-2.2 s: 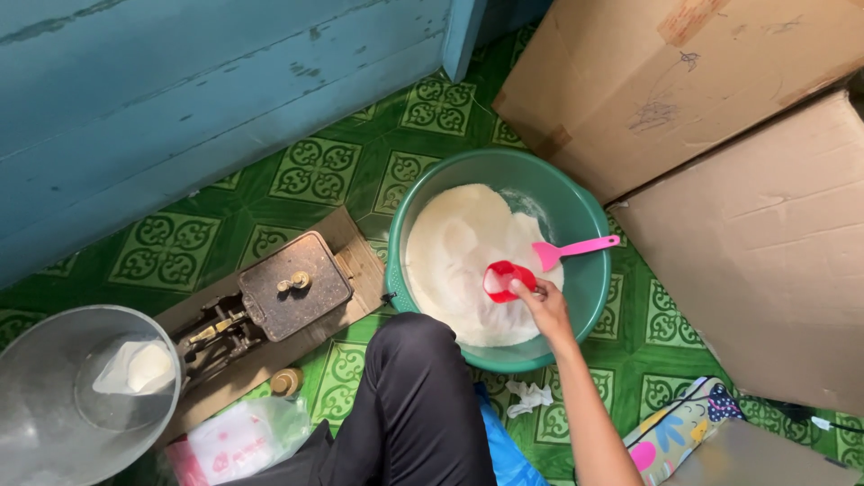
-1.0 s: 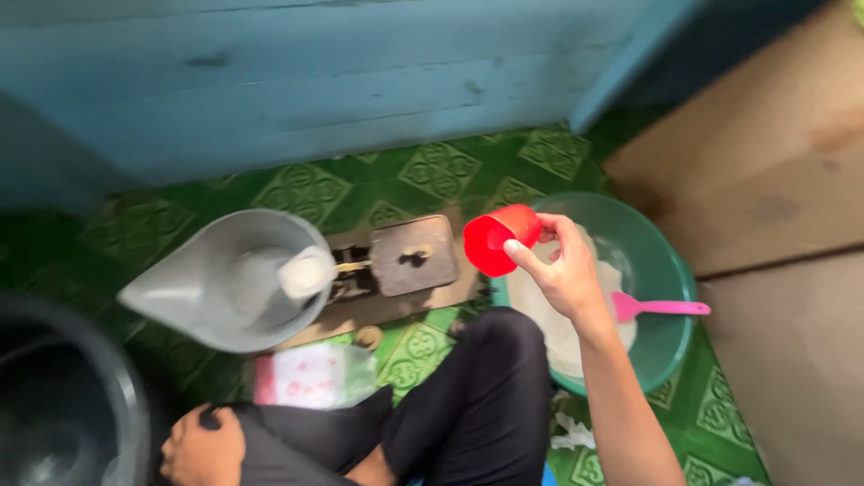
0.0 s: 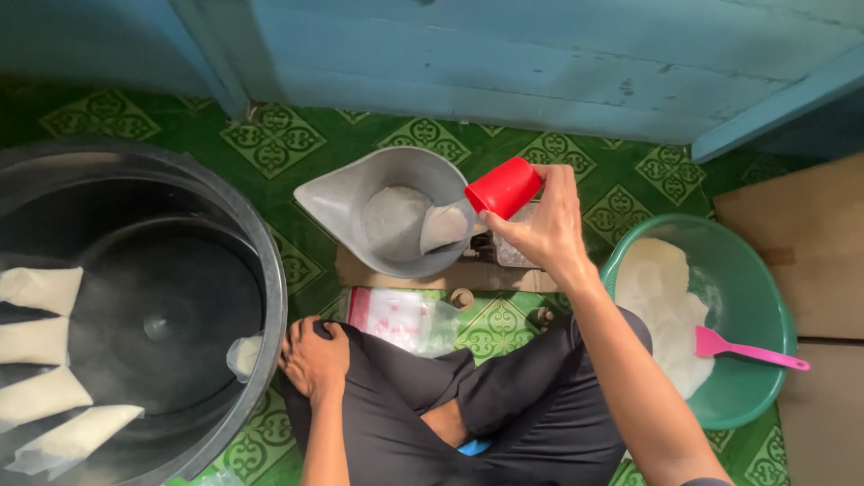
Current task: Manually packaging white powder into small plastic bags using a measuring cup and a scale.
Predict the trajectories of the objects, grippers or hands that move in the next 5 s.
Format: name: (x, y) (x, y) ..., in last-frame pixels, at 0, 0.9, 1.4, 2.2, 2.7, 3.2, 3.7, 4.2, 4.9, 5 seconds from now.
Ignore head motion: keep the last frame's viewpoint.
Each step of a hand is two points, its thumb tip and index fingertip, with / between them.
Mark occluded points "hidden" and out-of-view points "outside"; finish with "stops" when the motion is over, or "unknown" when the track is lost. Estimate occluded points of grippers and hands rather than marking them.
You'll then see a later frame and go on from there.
red plastic measuring cup: (504, 189) (496, 191) (487, 191) (491, 190) (483, 193) (488, 192) (488, 192) (483, 191) (523, 198) (567, 203)
right hand: (488, 211)/(533, 173) (483, 220)/(526, 175) (473, 221)/(516, 173) (478, 220)/(520, 174) (467, 223)/(512, 176) (472, 220)/(517, 176) (473, 220)/(518, 177) (469, 222)/(513, 174) (529, 203)/(554, 193) (580, 207)/(584, 203)

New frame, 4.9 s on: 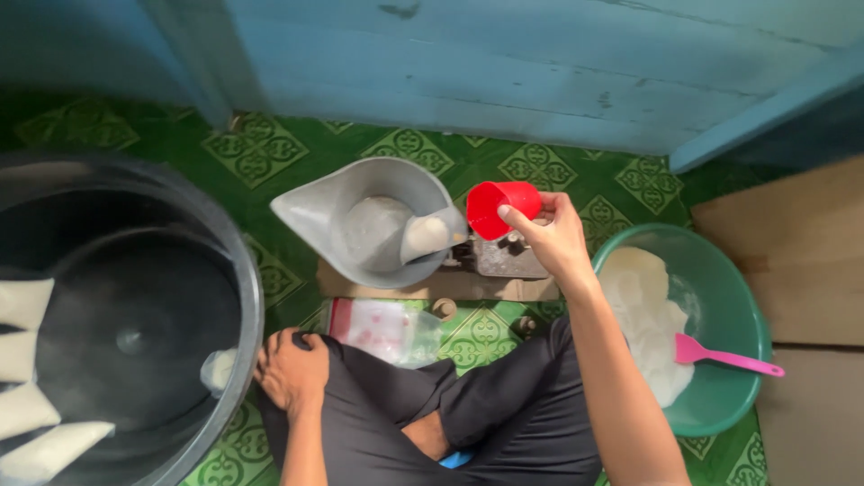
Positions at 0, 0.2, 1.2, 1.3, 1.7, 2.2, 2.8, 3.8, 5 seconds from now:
red plastic measuring cup: (502, 208) (544, 213) (658, 344) stops
right hand: (509, 213)/(534, 202) (559, 216)/(564, 212) (654, 349)/(678, 344) (683, 361)/(696, 347) (711, 374)/(699, 362) (758, 387)/(771, 359) (700, 359)/(716, 339) (775, 378)/(730, 345) (704, 343)/(714, 341)

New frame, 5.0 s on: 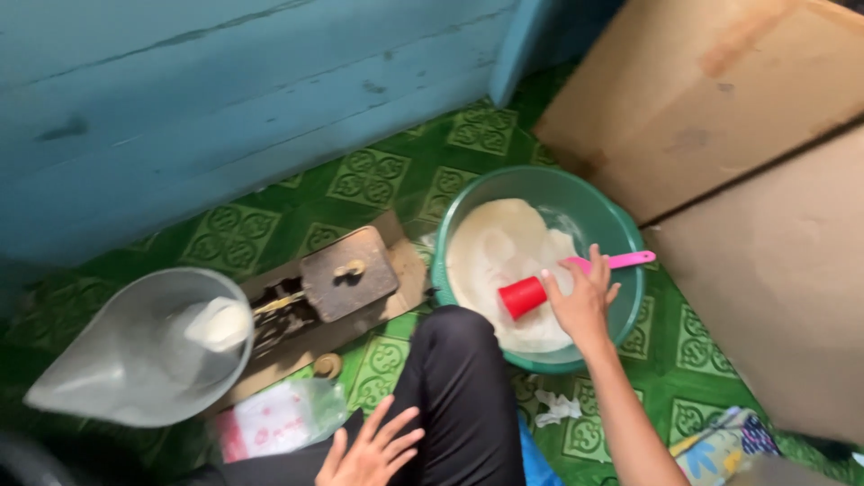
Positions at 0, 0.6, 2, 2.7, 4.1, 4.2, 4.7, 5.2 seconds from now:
small clear plastic bag of white powder: (220, 324) (220, 324) (179, 345) (346, 368) (344, 394) (346, 387) (347, 371) (299, 366)
left hand: (343, 428)/(390, 401) outside (248, 485)/(229, 476) (383, 377)/(326, 341) (402, 400)/(307, 351) (386, 417)/(312, 387) (322, 377)/(333, 359) (282, 383)/(283, 384)
right hand: (542, 277)/(557, 266) (294, 291)/(306, 284) (191, 314)/(216, 325) (381, 346)/(406, 361) (358, 369)/(354, 360) (356, 364)/(355, 356) (353, 345)/(354, 342) (303, 342)/(301, 336)

